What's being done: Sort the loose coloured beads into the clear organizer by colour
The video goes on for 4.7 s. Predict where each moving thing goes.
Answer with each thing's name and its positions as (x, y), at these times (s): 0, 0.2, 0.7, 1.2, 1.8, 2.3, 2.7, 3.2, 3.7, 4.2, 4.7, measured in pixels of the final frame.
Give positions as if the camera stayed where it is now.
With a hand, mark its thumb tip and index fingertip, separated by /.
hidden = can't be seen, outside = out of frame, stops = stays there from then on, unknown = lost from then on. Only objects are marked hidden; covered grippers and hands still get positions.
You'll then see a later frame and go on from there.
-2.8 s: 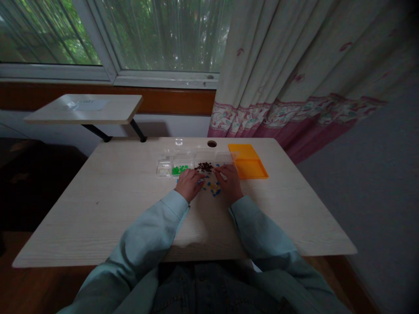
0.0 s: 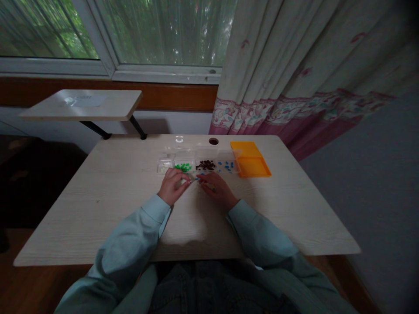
blue bead: hidden hidden (198, 184) (205, 178) (227, 163) hidden hidden hidden hidden hidden hidden
white bead: hidden hidden hidden hidden hidden hidden hidden (200, 182) (187, 174) (164, 165) hidden
left hand: (190, 181)/(188, 181) (195, 184)/(193, 186) (195, 186)/(196, 188) (192, 182)/(195, 179) (193, 183)/(196, 182) (194, 186)/(198, 183) (194, 186)/(198, 184) (201, 186)/(201, 186) (185, 176)/(184, 176) (161, 168)/(162, 165) (196, 188)/(199, 182)
right hand: (202, 185)/(197, 177) (200, 188)/(195, 183) (201, 188)/(197, 187) (208, 180)/(203, 179) (230, 166)/(226, 164) (220, 184)/(218, 182) (218, 180)/(216, 180) (202, 183)/(201, 184) (207, 180)/(205, 181) (220, 169)/(218, 168) (211, 183)/(208, 180)

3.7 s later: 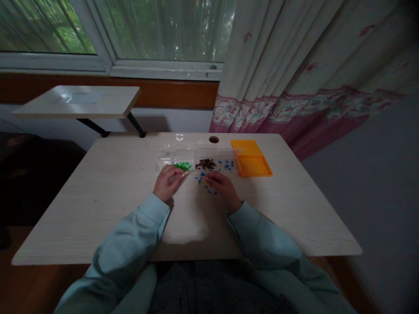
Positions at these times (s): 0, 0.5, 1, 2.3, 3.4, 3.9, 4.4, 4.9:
white bead: (186, 173) (163, 164) hidden hidden hidden hidden hidden hidden
blue bead: hidden hidden (208, 178) (232, 161) hidden hidden hidden hidden
left hand: (184, 175)/(183, 175) (160, 167)/(161, 163) (195, 187)/(199, 181) (194, 184)/(197, 176) (191, 182)/(195, 180) (192, 183)/(196, 180) stops
right hand: (206, 179)/(205, 180) (220, 168)/(218, 167) (210, 182)/(207, 179) (235, 162)/(231, 160) (207, 183)/(205, 182) (210, 178)/(209, 175) (208, 178)/(207, 177) (202, 183)/(201, 182)

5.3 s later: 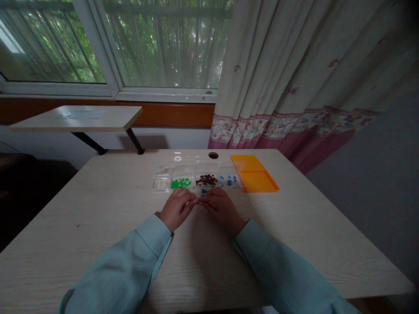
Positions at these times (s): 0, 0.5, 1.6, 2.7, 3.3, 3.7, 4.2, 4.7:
white bead: (198, 201) (177, 185) hidden hidden hidden hidden hidden hidden
blue bead: hidden hidden hidden (202, 195) (226, 179) hidden hidden hidden
left hand: (196, 202)/(196, 204) (175, 186)/(176, 186) (189, 200)/(190, 198) (193, 206)/(194, 200) stops
right hand: (203, 203)/(199, 202) (205, 211)/(203, 209) (205, 206)/(203, 205) (203, 198)/(202, 197) (229, 179)/(228, 180) (230, 177)/(229, 176) (209, 200)/(205, 195) (205, 202)/(204, 201)

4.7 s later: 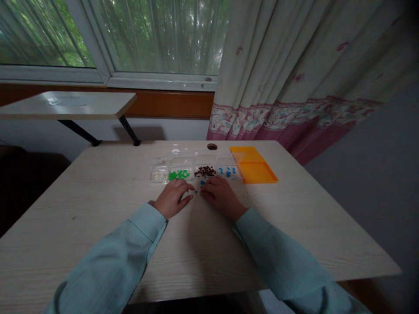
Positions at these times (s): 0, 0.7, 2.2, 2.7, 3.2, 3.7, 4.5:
white bead: hidden (201, 192) (157, 167) hidden hidden hidden hidden
blue bead: hidden hidden hidden hidden (196, 192) (231, 166) hidden
left hand: (192, 197)/(195, 190) (201, 198)/(198, 196) (154, 169)/(155, 166) (183, 184)/(186, 182) (195, 194)/(195, 201) (188, 188)/(193, 190) (193, 198)/(194, 191)
right hand: (203, 193)/(202, 193) (201, 188)/(201, 193) (220, 173)/(214, 178) (207, 184)/(203, 180) (200, 197)/(195, 196) (235, 167)/(233, 166) (204, 197)/(200, 194)

